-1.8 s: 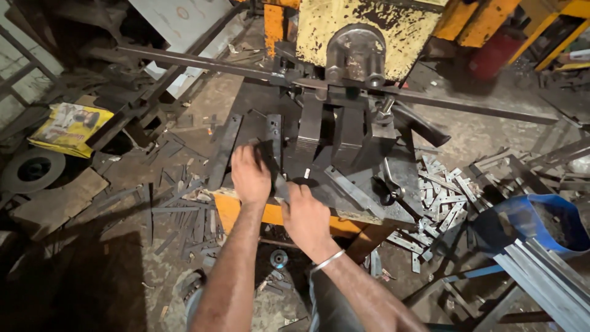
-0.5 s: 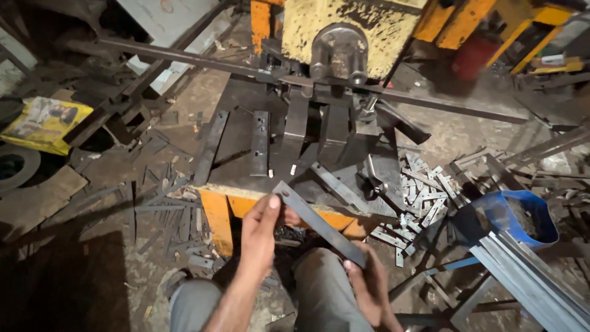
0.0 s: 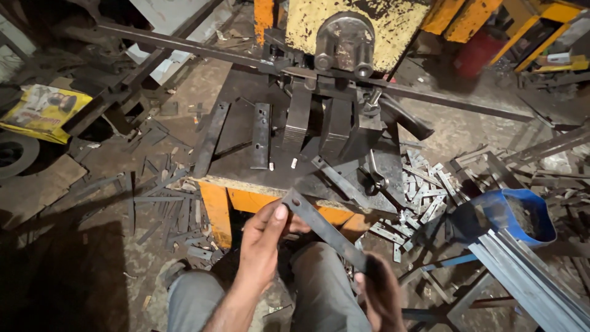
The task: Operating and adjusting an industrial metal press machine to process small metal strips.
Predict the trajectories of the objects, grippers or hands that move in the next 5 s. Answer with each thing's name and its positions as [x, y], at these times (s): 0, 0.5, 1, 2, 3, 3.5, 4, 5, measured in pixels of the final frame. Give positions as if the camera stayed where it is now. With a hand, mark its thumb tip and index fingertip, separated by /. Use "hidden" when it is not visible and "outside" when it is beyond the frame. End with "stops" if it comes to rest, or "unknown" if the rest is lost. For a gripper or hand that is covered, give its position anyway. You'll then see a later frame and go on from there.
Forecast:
flat steel strip with punched hole: [325, 231] [258, 221] [213, 233] outside outside outside outside [336, 219]
orange and white tape measure: hidden hidden hidden hidden hidden hidden outside [377, 217]
left hand: [282, 208]/[298, 204] [251, 202]/[255, 200] [204, 211]/[208, 210] outside outside outside outside [365, 226]/[363, 219]
right hand: [358, 276]/[364, 257] [360, 288]/[359, 294] outside/[340, 327] outside outside outside outside [390, 220]/[385, 211]

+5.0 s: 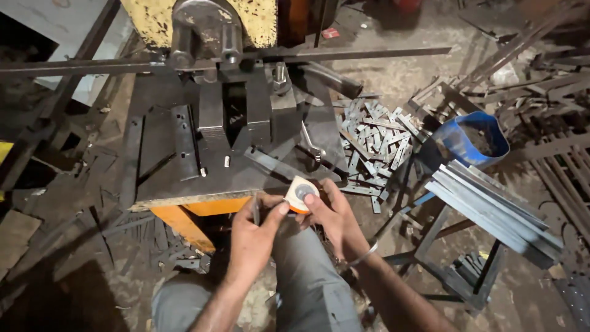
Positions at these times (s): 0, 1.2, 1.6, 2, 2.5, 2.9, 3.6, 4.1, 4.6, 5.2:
flat steel strip with punched hole: [255, 210] [306, 210] [318, 197] [308, 190] [309, 187] [295, 184] [312, 177] [291, 186] [278, 186] [276, 185]
orange and white tape measure: [301, 195] [356, 184] [326, 181] [314, 181] [324, 185] [345, 234] [360, 139] [305, 177] [277, 179] [275, 180]
left hand: [285, 209]/[285, 201] [242, 166]/[293, 149] [244, 175]/[294, 145] [236, 176]/[287, 147] [240, 167]/[289, 144] [233, 150]/[271, 138] [271, 191]/[276, 191] [239, 191]/[258, 194] [244, 191]/[259, 190] [248, 189]/[261, 188]
right hand: [311, 195]/[309, 185] [382, 201]/[382, 202] [373, 202]/[376, 197] [365, 200]/[368, 195] [360, 199]/[363, 194] [356, 221]/[351, 220] [363, 159]/[361, 166] [331, 170]/[336, 167] [300, 171]/[303, 170] [299, 173]/[305, 171]

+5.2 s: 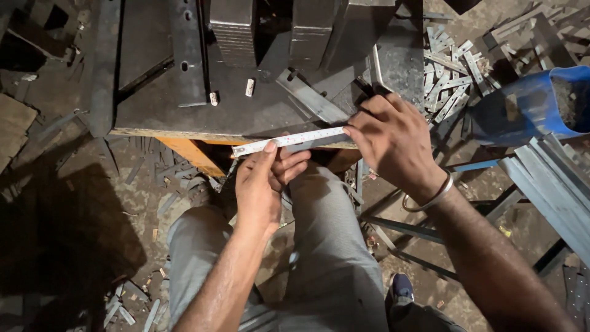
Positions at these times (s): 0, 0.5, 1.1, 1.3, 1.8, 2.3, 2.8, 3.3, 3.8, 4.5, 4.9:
flat steel strip with punched hole: [309, 145] [311, 144] [310, 144] [311, 142] [311, 143] [312, 141] [312, 141] [312, 141] [330, 126] [288, 81] [288, 82]
orange and white tape measure: [309, 136] [311, 136] [310, 136] [310, 134] [310, 134] [309, 134] [309, 133] [310, 133] [392, 115] [355, 93] [334, 81]
left hand: [269, 144]/[287, 144] [272, 144]/[288, 140] [274, 146]/[290, 139] [273, 146]/[289, 138] [274, 146]/[289, 138] [274, 146]/[289, 137] [274, 145]/[289, 136] [274, 144]/[290, 137] [286, 136]/[287, 126] [229, 72]/[226, 65] [190, 56]/[184, 45]
right hand: [347, 132]/[356, 130] [351, 131]/[360, 130] [348, 134]/[360, 130] [349, 130]/[360, 127] [347, 130]/[363, 129] [346, 130]/[362, 128] [347, 130]/[362, 126] [348, 129]/[362, 125] [386, 111]/[395, 105] [313, 111]/[324, 91] [317, 115]/[324, 100]

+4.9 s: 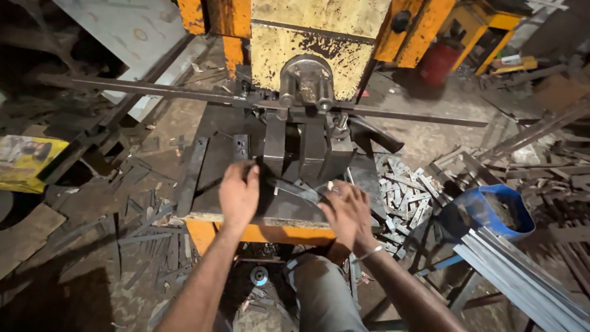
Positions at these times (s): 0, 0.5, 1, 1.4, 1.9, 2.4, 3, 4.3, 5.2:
large spanner with pipe handle: [376, 133] [376, 133] [370, 128] [366, 128] [412, 190] [331, 204] [192, 153] [195, 145] [195, 152]
left hand: [257, 171]/[252, 165] [242, 159]/[225, 145] [245, 161]/[229, 151] [239, 161]/[220, 156] [241, 160]/[227, 153] [220, 116]/[232, 119] [210, 121]/[228, 111] [204, 123]/[224, 112] [193, 128]/[231, 118]
right hand: [325, 204]/[328, 196] [376, 130]/[396, 112] [379, 130]/[394, 128] [373, 145]/[376, 119] [425, 230]/[420, 225] [336, 288]/[337, 270] [187, 185]/[194, 169] [175, 184]/[175, 173] [186, 168]/[193, 166]

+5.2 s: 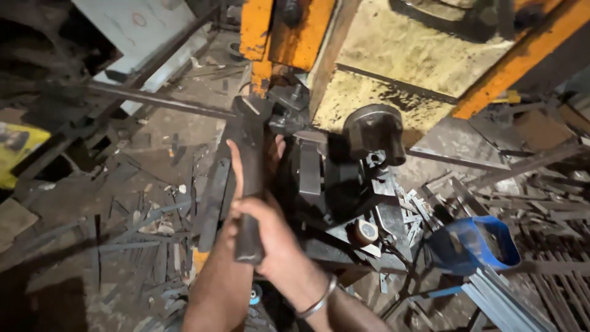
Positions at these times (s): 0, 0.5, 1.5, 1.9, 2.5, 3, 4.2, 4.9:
large spanner with pipe handle: [250, 180] [244, 180] [231, 195] [260, 190] [255, 170] [259, 179] [247, 220] [243, 214]
left hand: [224, 140]/[263, 132] [229, 139]/[269, 127] [226, 140]/[267, 126] [227, 147]/[267, 136] [233, 143]/[270, 128] [231, 147]/[269, 136] [195, 172]/[214, 168] [303, 182]/[287, 167]
right hand: [244, 201]/[243, 193] [241, 211]/[247, 200] [240, 226]/[247, 207] [256, 233]/[257, 206] [254, 224]/[255, 210] [256, 222]/[255, 218] [231, 254]/[246, 235] [407, 295]/[401, 282]

